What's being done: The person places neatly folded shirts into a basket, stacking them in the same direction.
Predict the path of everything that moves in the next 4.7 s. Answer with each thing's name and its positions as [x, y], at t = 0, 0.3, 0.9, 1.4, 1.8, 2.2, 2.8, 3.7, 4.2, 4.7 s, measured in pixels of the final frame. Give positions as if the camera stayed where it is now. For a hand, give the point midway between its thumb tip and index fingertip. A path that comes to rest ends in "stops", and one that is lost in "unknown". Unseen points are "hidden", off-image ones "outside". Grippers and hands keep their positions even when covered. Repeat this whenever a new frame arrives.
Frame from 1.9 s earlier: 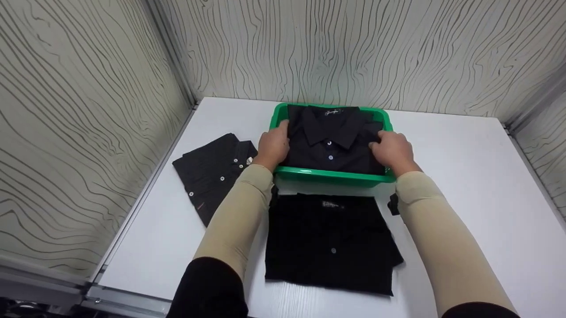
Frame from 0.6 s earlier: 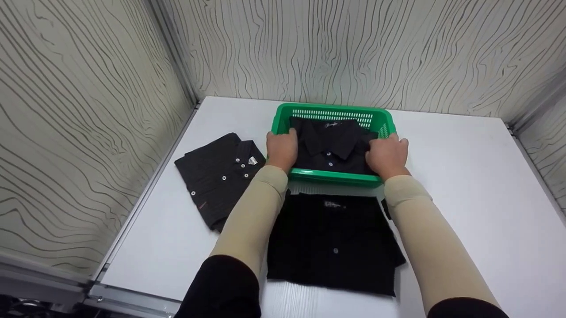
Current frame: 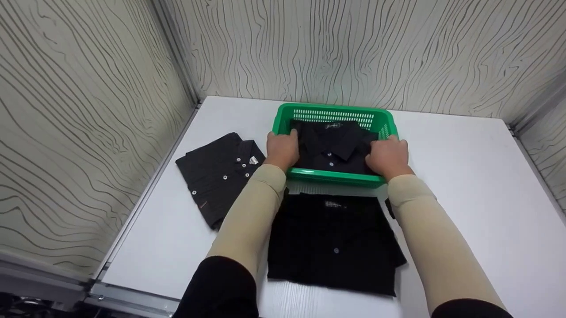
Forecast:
left hand: [302, 146] [303, 146] [304, 145] [305, 147] [305, 148] [303, 150] [300, 157] [287, 175] [285, 201] [287, 222]
right hand: [381, 162] [381, 159] [382, 152] [379, 151] [377, 155] [380, 160] [385, 166] [392, 194] [389, 215] [387, 238]

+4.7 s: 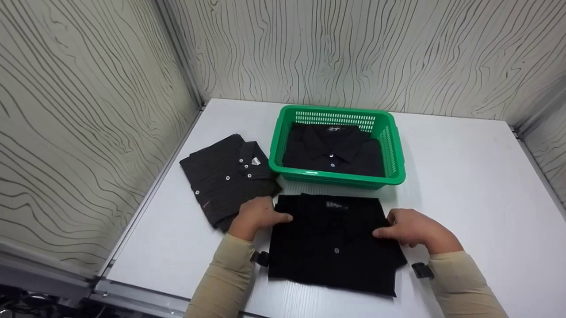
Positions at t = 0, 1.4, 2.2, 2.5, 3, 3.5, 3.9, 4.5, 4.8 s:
black folded shirt: [335, 244] [334, 240] [334, 235] [335, 232] [337, 228] [338, 220] [338, 204] [339, 183] [339, 175]
left hand: [288, 223] [296, 215] [295, 207] [293, 202] [292, 196] [289, 188] [288, 176] [291, 159] [291, 153]
right hand: [388, 240] [372, 229] [379, 216] [382, 213] [384, 210] [388, 201] [389, 192] [391, 173] [390, 166]

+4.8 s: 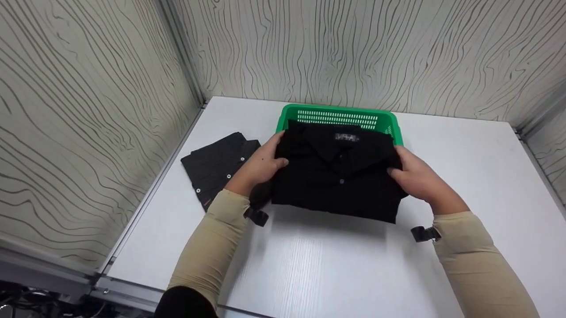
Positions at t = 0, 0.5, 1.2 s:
black folded shirt: [341, 175] [338, 160] [341, 144]
left hand: [293, 152] [292, 141] [298, 128]
right hand: [393, 166] [390, 156] [394, 138]

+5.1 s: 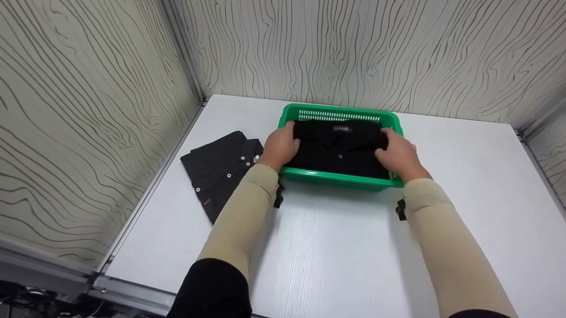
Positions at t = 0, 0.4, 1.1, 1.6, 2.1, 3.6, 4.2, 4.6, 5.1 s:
dark gray folded shirt with white buttons: [227, 178] [227, 178] [227, 178] [227, 178] [227, 178] [235, 190] [234, 190] [233, 192] [231, 195]
left hand: [302, 138] [302, 139] [287, 135] [229, 151] [224, 158] [215, 173] stops
right hand: [387, 146] [387, 146] [367, 154] [312, 191] [290, 211] [279, 223] [270, 206] [270, 204] [264, 207]

